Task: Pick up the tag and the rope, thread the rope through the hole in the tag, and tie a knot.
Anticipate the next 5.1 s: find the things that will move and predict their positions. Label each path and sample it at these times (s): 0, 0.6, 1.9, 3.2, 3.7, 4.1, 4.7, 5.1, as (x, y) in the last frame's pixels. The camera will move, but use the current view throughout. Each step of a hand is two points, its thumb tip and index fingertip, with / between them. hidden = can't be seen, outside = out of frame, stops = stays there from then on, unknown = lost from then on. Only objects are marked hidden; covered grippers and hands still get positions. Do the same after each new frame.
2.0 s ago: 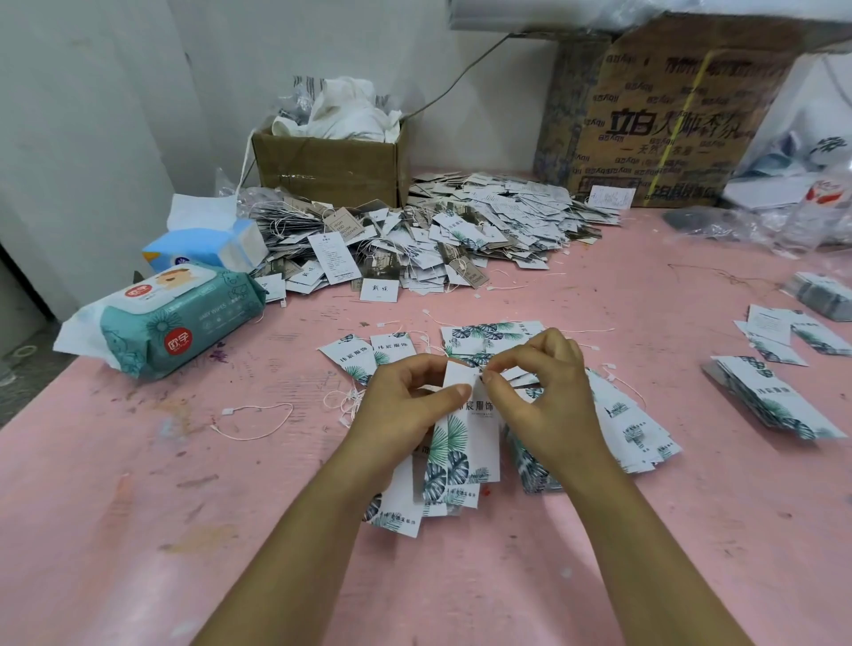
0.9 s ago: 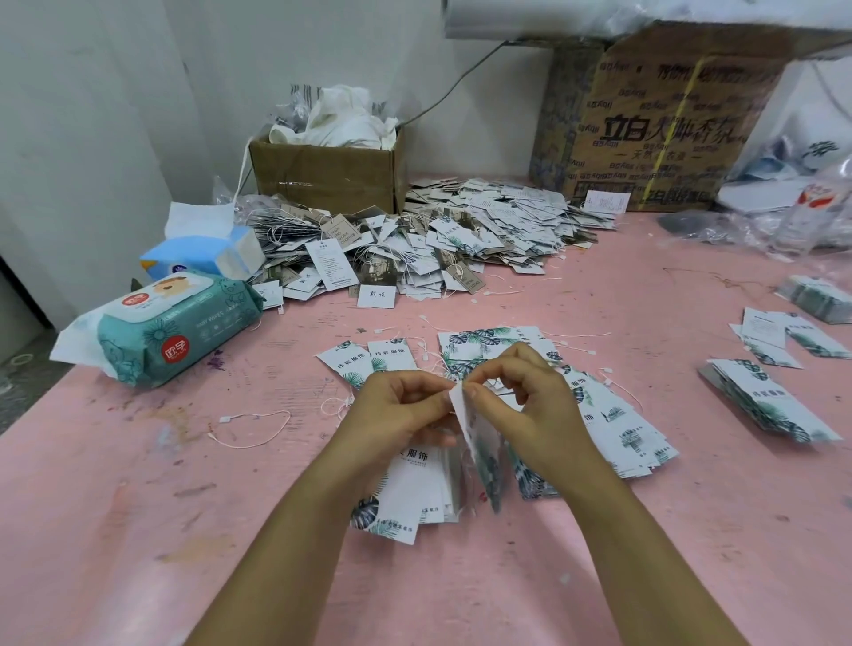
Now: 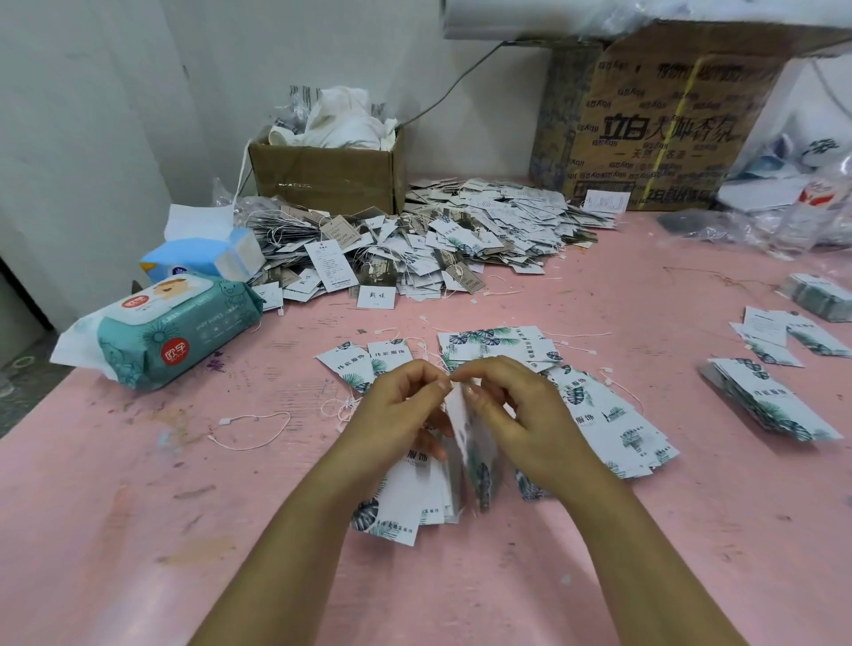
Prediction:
white leaf-print tag pair: (473, 444) (459, 432) (462, 429) (466, 438) (463, 442) (466, 443) (468, 448) (470, 449)
thin white string: (454, 384) (440, 379) (449, 375) (459, 388) (453, 392) (458, 394) (465, 395) (465, 401)
left hand: (448, 380)/(455, 396) (382, 350)/(379, 357) (421, 368)/(429, 332) (458, 390)/(467, 373) (456, 382)/(457, 367) (458, 382)/(464, 383) (461, 386)/(468, 389) (464, 393)/(471, 397)
right hand: (467, 388)/(443, 376) (481, 381)/(487, 397) (473, 381)/(469, 380) (463, 386)/(458, 386) (454, 390)/(449, 385) (463, 383)/(458, 383) (464, 387)/(464, 380) (461, 394)/(465, 388)

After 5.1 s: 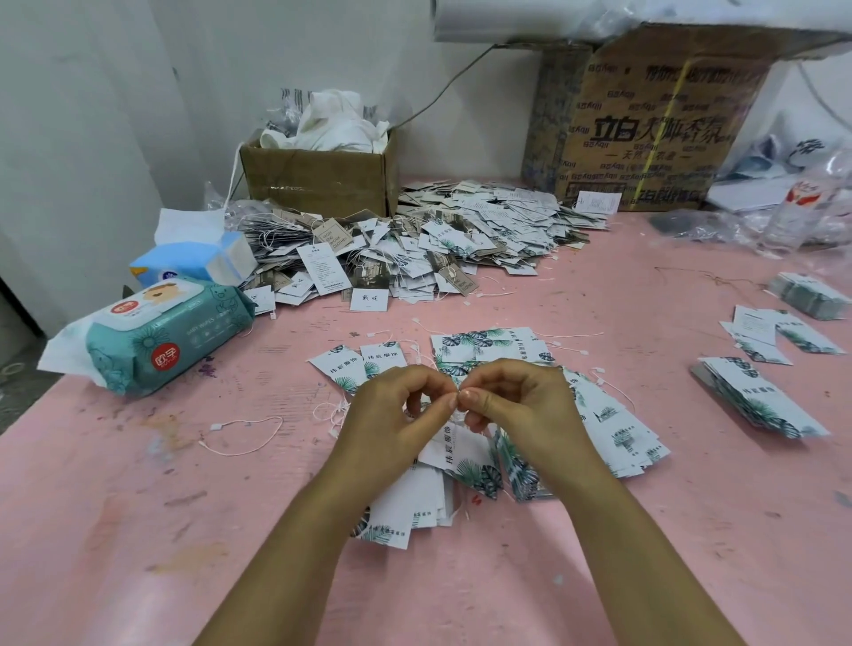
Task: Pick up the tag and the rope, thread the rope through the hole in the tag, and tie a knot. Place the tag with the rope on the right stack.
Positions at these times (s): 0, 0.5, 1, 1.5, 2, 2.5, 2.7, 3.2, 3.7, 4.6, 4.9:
white leaf-print tag pair: (462, 452) (468, 453) (467, 453) (469, 442) (441, 414) (429, 405) (439, 395) (480, 372) (478, 361) (461, 360) (461, 360)
thin white string: (457, 404) (462, 407) (457, 404) (481, 370) hidden hidden hidden hidden hidden hidden hidden
left hand: (456, 395)/(463, 399) (463, 399)/(460, 400) (460, 399)/(454, 399) (470, 422)/(458, 351) (418, 381)/(400, 331) (407, 369)/(387, 336) (399, 350)/(392, 339) (415, 400)/(413, 381) (409, 393)/(415, 390) (431, 397)/(431, 383) (419, 391)/(418, 386)
right hand: (453, 396)/(456, 391) (461, 405)/(458, 407) (455, 398)/(455, 402) (489, 355)/(491, 360) (460, 392)/(460, 385) (442, 415)/(427, 397) (451, 409)/(439, 389) (484, 375)/(490, 375) (496, 373)/(495, 375) (446, 409)/(429, 389) (446, 412)/(418, 388)

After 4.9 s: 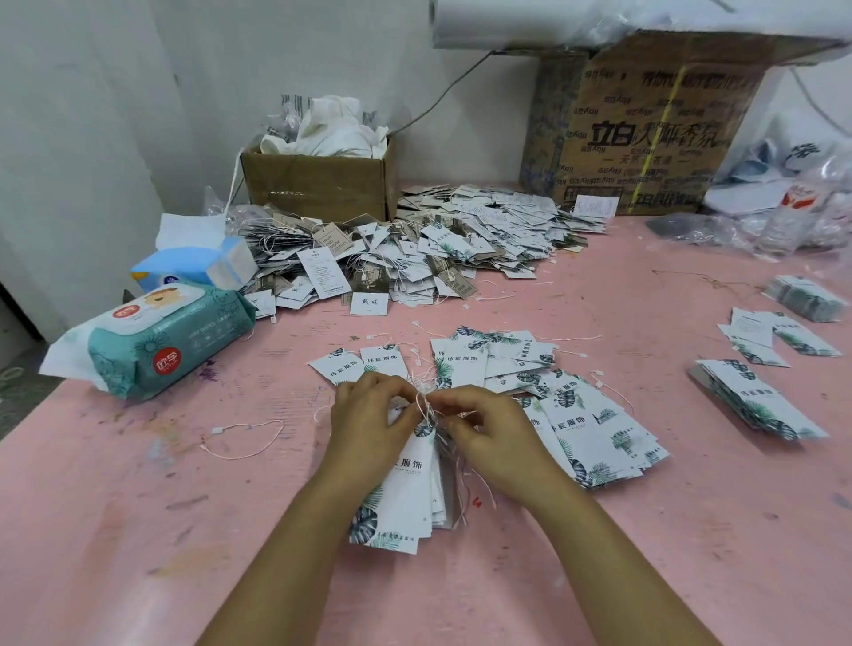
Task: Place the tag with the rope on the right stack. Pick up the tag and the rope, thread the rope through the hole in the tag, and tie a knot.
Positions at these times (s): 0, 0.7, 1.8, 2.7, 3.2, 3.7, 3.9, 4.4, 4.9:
white leaf-print tag: hidden hidden (526, 447) (526, 447) (528, 442) (522, 425) (491, 411) (449, 425) (450, 425)
white leaf-print tag: hidden (401, 477) (401, 477) (401, 464) (405, 441) (394, 446) (417, 432) (437, 445) (442, 444)
thin white string: (425, 404) (432, 395) (504, 370) hidden hidden hidden hidden (485, 389) (480, 370)
left hand: (419, 394)/(418, 389) (419, 386)/(415, 385) (446, 425)/(441, 428) (429, 429)/(430, 398) (420, 406)/(413, 379) (414, 387)/(415, 383) (414, 376)/(421, 368) (438, 395)/(432, 354) (441, 398)/(436, 361)
right hand: (446, 414)/(418, 391) (447, 418)/(413, 362) (509, 359)/(501, 341) (563, 382)/(536, 377) (511, 413)/(536, 396) (522, 383)/(539, 406) (499, 372)/(522, 395) (490, 378)/(477, 374) (478, 368)/(480, 373)

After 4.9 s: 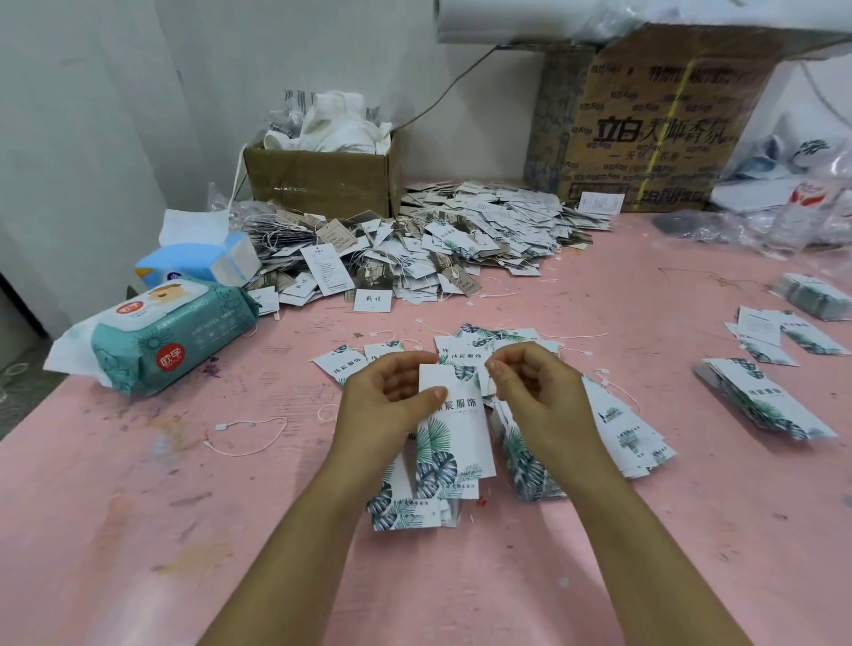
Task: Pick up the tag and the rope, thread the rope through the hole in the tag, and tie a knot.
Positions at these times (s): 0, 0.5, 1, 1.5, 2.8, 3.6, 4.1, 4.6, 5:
white leaf-print tag: (457, 424) (461, 433) (471, 436) (480, 445) (464, 461) (470, 481) (466, 478) (451, 446) (464, 456)
white leaf-print tag: (447, 442) (451, 451) (461, 455) (476, 449) (458, 464) (467, 480) (464, 477) (439, 441) (456, 454)
thin white string: (486, 368) (475, 382) (468, 377) (454, 383) (432, 389) (450, 388) (439, 389) (447, 389) (452, 397)
left hand: (446, 395)/(442, 358) (454, 398)/(458, 363) (463, 400)/(465, 367) (456, 405)/(459, 372) (417, 368)/(420, 352) (465, 396)/(466, 375) (427, 365)/(436, 368) (403, 356)/(408, 361) (440, 375)/(445, 378)
right hand: (484, 366)/(485, 371) (477, 375)/(476, 376) (475, 371)/(481, 369) (466, 374)/(460, 375) (448, 390)/(440, 389) (451, 395)/(446, 403) (446, 392)/(446, 394) (510, 383)/(491, 379) (469, 390)/(471, 376)

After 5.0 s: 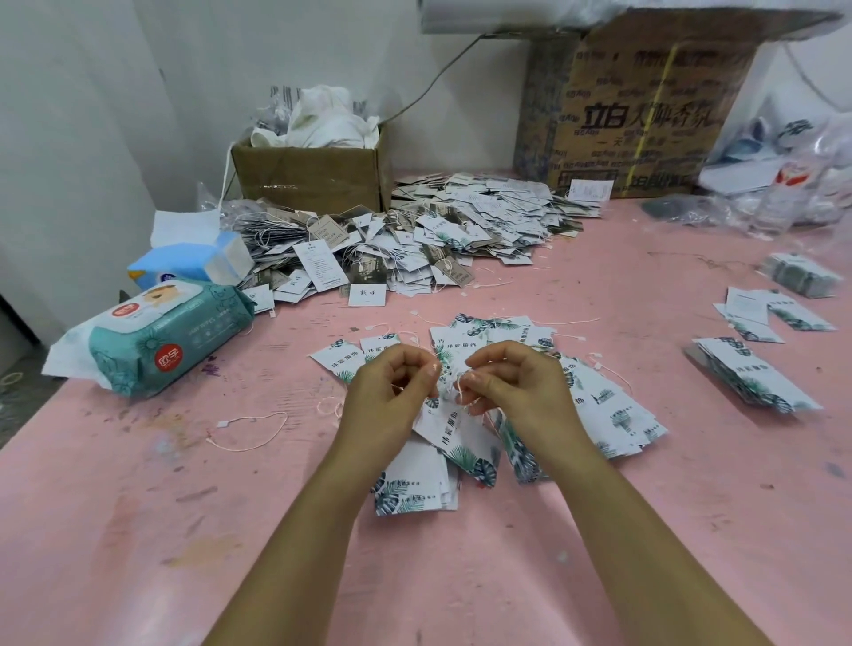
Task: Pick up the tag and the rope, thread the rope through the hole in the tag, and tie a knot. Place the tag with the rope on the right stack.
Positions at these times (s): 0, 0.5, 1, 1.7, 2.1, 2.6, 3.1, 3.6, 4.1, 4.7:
white leaf-print tag: (461, 438) (463, 439) (464, 439) (470, 436) (461, 427) (461, 392) (437, 362) (475, 355) (488, 342) (488, 342)
white leaf-print tag: (454, 440) (458, 442) (458, 443) (459, 442) (452, 432) (458, 397) (434, 367) (474, 357) hidden hidden
thin white string: (449, 385) (453, 383) (454, 391) (453, 383) (430, 366) hidden hidden hidden hidden hidden
left hand: (436, 363)/(441, 367) (450, 379)/(455, 379) (454, 387)/(457, 387) (454, 381)/(455, 384) (426, 350)/(432, 357) (404, 350)/(411, 344) (423, 363)/(397, 337) (423, 378)/(418, 362) (412, 375)/(417, 360) (440, 382)/(459, 370)
right hand: (465, 378)/(466, 364) (452, 377)/(453, 369) (450, 385)/(454, 376) (451, 379)/(451, 376) (441, 415)/(433, 375) (465, 374)/(474, 352) (455, 382)/(458, 383) (473, 369)/(478, 335) (471, 376)/(466, 344) (454, 380)/(441, 341)

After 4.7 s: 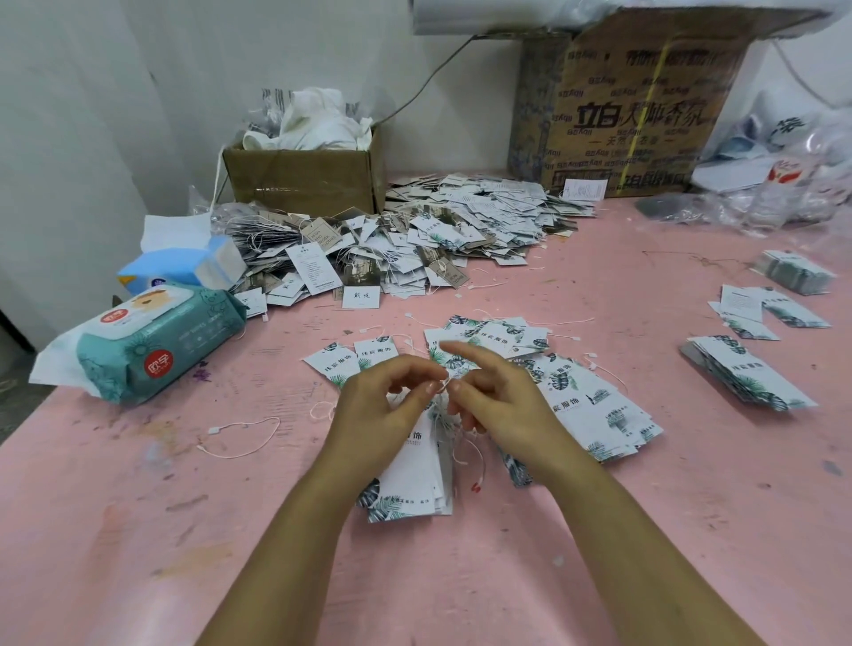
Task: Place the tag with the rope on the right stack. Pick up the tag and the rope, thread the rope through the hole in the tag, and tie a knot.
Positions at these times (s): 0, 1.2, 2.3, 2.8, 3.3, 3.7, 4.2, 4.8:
thin white string: (443, 388) (433, 378) (427, 378) (427, 381) (421, 382) (434, 376) (442, 384) (539, 351)
left hand: (434, 385)/(451, 373) (447, 382)/(457, 369) (360, 331)/(382, 339) (356, 331)/(380, 342) (339, 327)/(359, 338) (434, 366)/(445, 377) (441, 376)/(449, 390) (419, 410)/(414, 396)
right hand: (448, 383)/(434, 343) (449, 375)/(441, 390) (488, 349)/(483, 361) (487, 341)/(484, 347) (482, 357)/(480, 362) (451, 388)/(442, 330) (450, 384)/(437, 355) (576, 355)/(543, 350)

